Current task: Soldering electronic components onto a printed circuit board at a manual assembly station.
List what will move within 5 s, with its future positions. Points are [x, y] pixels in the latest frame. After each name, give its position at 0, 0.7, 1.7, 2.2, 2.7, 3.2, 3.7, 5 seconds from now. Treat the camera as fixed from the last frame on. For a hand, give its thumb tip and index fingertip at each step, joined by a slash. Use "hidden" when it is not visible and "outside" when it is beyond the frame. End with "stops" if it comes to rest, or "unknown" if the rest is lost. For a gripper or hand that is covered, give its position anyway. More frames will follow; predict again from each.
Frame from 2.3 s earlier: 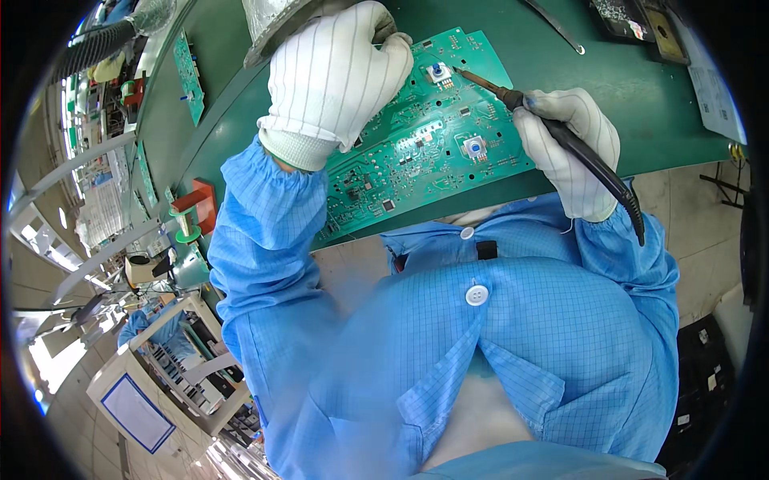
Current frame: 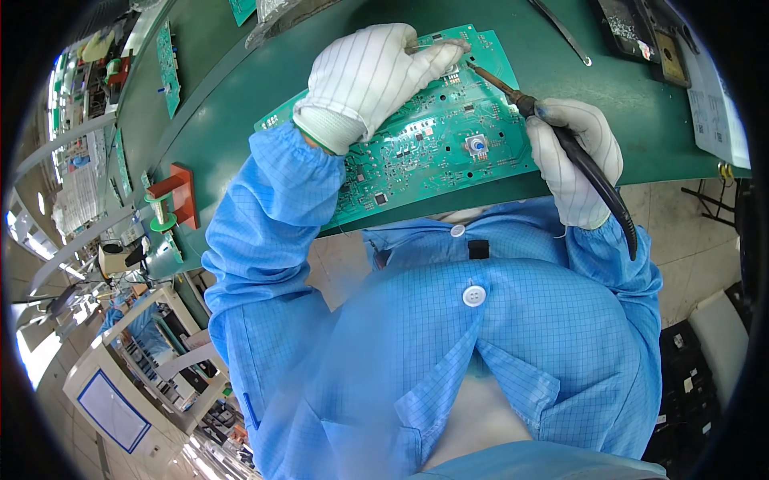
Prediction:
black-handled soldering iron: [560, 132] [482, 176] [479, 174] [478, 175] [464, 172] [480, 188] [568, 133] [566, 132]
thin solder wire: [433, 46] [415, 72] [426, 78] [432, 74] [437, 37] [446, 37] [403, 103] [418, 95]
left hand: [460, 65]/[404, 60] [388, 78]/[378, 76] [402, 83]/[396, 71] [410, 80]/[406, 66] [432, 47]/[397, 51] [469, 59]/[409, 44] [405, 112]/[386, 105] [404, 95]/[393, 90]
right hand: [528, 126]/[541, 108] [459, 146]/[460, 137] [454, 150]/[451, 127] [462, 149]/[455, 131] [457, 157]/[447, 137] [472, 166]/[465, 149] [543, 122]/[549, 112] [553, 146]/[556, 131]

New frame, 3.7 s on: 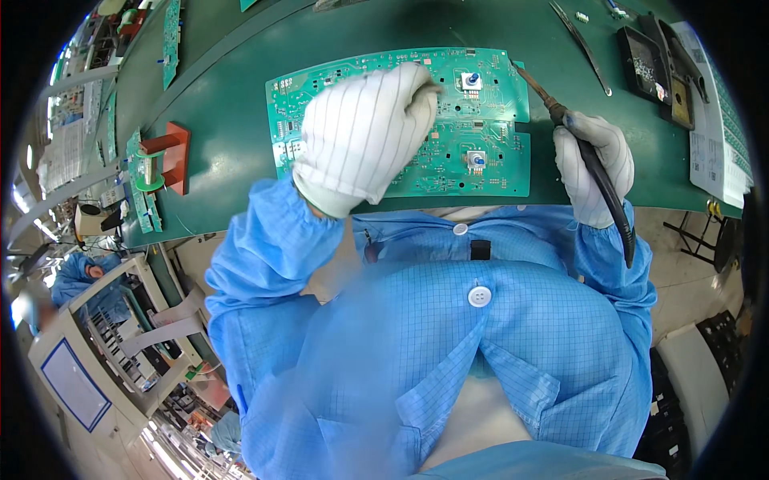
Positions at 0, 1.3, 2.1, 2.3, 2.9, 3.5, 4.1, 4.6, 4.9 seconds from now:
thin solder wire: [440, 86] [447, 85] [454, 90] [451, 91] [456, 94] [459, 90] [462, 86] [464, 86] [468, 84]
left hand: [439, 96]/[424, 85] [434, 82]/[424, 76] [436, 83]/[428, 78] [429, 86]/[422, 78] [439, 97]/[429, 90] [447, 95]/[431, 87] [449, 93]/[434, 85] [452, 92]/[439, 83] [452, 89]/[440, 82]
right hand: [559, 129]/[569, 120] [565, 152]/[571, 138] [557, 164]/[561, 146] [557, 166]/[560, 148] [560, 171]/[559, 148] [558, 166]/[553, 145] [558, 161]/[548, 140] stops

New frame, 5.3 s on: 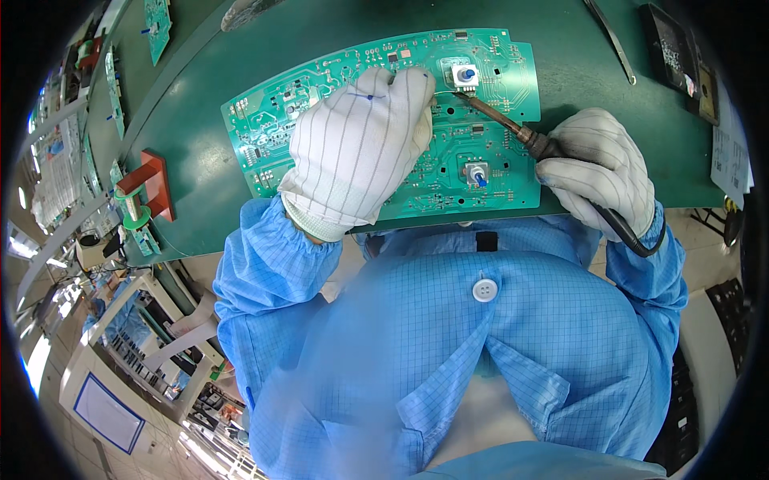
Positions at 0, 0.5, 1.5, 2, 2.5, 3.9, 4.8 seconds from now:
black-handled soldering iron: [567, 164] [610, 138] [581, 168] [565, 174] [563, 170] [562, 164] [513, 170]
thin solder wire: [441, 92] [367, 17] [475, 40] [470, 52] [484, 61] [451, 40] [435, 59]
left hand: [416, 99]/[405, 96] [335, 56]/[333, 25] [426, 20]/[417, 9] [443, 40]/[424, 36] [461, 47]/[452, 37] [485, 76]/[404, 53] [412, 61]/[402, 59]
right hand: [551, 174]/[540, 163] [597, 151]/[606, 136] [561, 149]/[580, 144] [542, 155]/[556, 148] [536, 153]/[551, 143] [538, 147]/[550, 136] [503, 140]/[506, 136]

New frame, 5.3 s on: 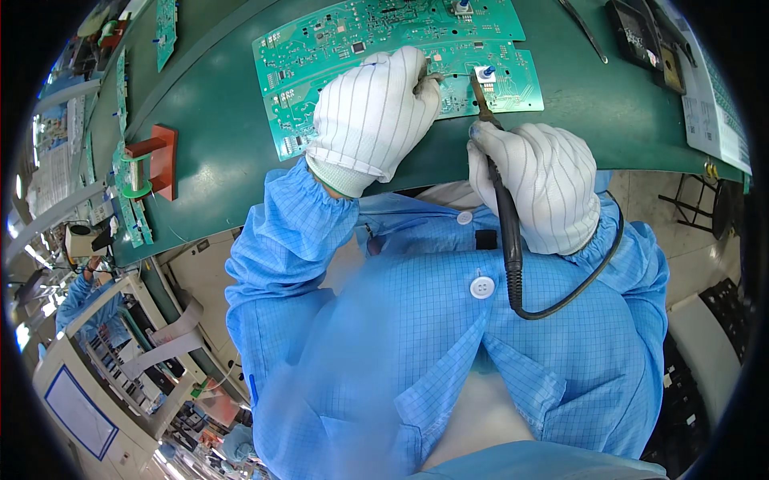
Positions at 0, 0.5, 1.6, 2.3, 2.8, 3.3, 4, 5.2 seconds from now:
black-handled soldering iron: [499, 174] [503, 173] [493, 159] [565, 164] [590, 123] [598, 105] [582, 117] [583, 131]
thin solder wire: [445, 76] [450, 75] [474, 35] [471, 38] [450, 82] [459, 80] [454, 76] [455, 86]
left hand: [423, 80]/[413, 74] [421, 77]/[418, 71] [455, 42]/[438, 36] [482, 52]/[422, 41] [427, 87]/[420, 87] [431, 80]/[418, 79] [428, 73]/[422, 65] [433, 89]/[429, 80]
right hand: [486, 146]/[485, 132] [488, 141]/[494, 125] [488, 133]/[490, 122] [542, 133]/[548, 124] [565, 116]/[576, 101] [589, 112]/[592, 96] [569, 133]/[573, 120] [572, 154]/[573, 139]

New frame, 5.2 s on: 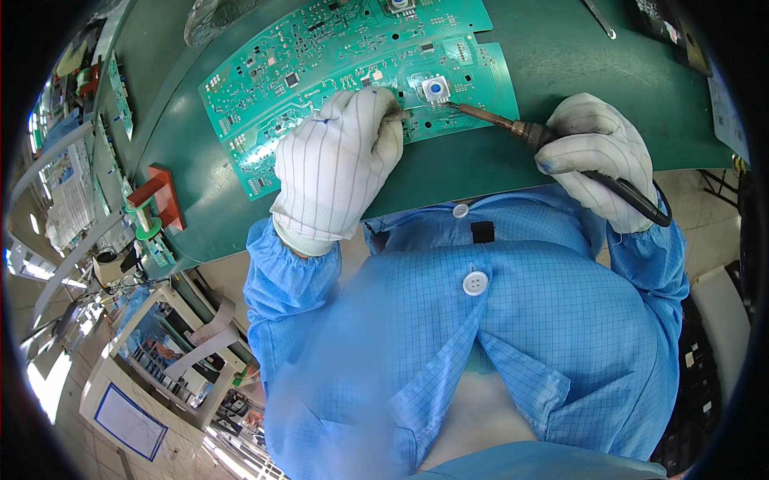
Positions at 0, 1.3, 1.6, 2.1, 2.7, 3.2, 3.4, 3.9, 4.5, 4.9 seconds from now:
black-handled soldering iron: [565, 150] [523, 166] [522, 170] [527, 169] [514, 171] [605, 138] [694, 97] [686, 69] [642, 59] [641, 53]
thin solder wire: [411, 109] [410, 106] [408, 108] [409, 105] [410, 104] [445, 105] [500, 96] [344, 93] [209, 66] [216, 57]
left hand: [388, 117]/[380, 110] [380, 113]/[381, 104] [379, 116]/[377, 108] [381, 114]/[379, 105] [388, 116]/[383, 105] [425, 107]/[407, 104] [467, 97]/[455, 97] [333, 111]/[327, 91] [202, 77]/[226, 72] [212, 70]/[229, 66]
right hand: [551, 178]/[551, 163] [545, 179]/[526, 159] [538, 184]/[516, 165] [539, 178]/[523, 165] [532, 172]/[513, 165] [600, 136]/[600, 119] [671, 94]/[676, 73] [675, 78]/[674, 56] [621, 51]/[619, 24] [620, 49]/[618, 23]

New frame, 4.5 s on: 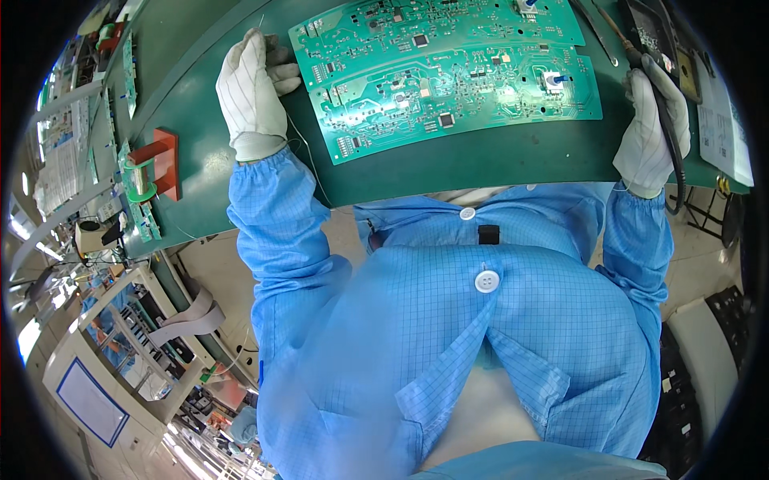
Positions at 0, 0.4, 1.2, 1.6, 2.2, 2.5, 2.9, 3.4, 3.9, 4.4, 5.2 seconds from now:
green double circuit board panel: [449, 54] [449, 54] [449, 54] [454, 56] [468, 67] [470, 71] [481, 75] [480, 76] [500, 69] [512, 94] [515, 92]
black-handled soldering iron: [654, 90] [652, 86] [651, 70] [662, 69] [663, 63] [665, 69] hidden hidden hidden hidden hidden
thin solder wire: [260, 26] [268, 20] [304, 118] [305, 104] [268, 27] [269, 19] [262, 28] [266, 31] [270, 124] [313, 61] [341, 73]
left hand: [252, 33]/[271, 39] [264, 29]/[276, 34] [278, 34]/[287, 38] [304, 41]/[308, 36] [311, 52]/[293, 42] [309, 52]/[287, 50] [307, 55]/[288, 46] [309, 57]/[283, 62] [313, 103]/[252, 132] [352, 94]/[321, 74] [382, 136]/[340, 121]
right hand: [635, 84]/[636, 62] [634, 83]/[635, 61] [643, 81]/[640, 59] [654, 72]/[658, 59] [659, 74]/[663, 61] [668, 82]/[665, 64] unknown

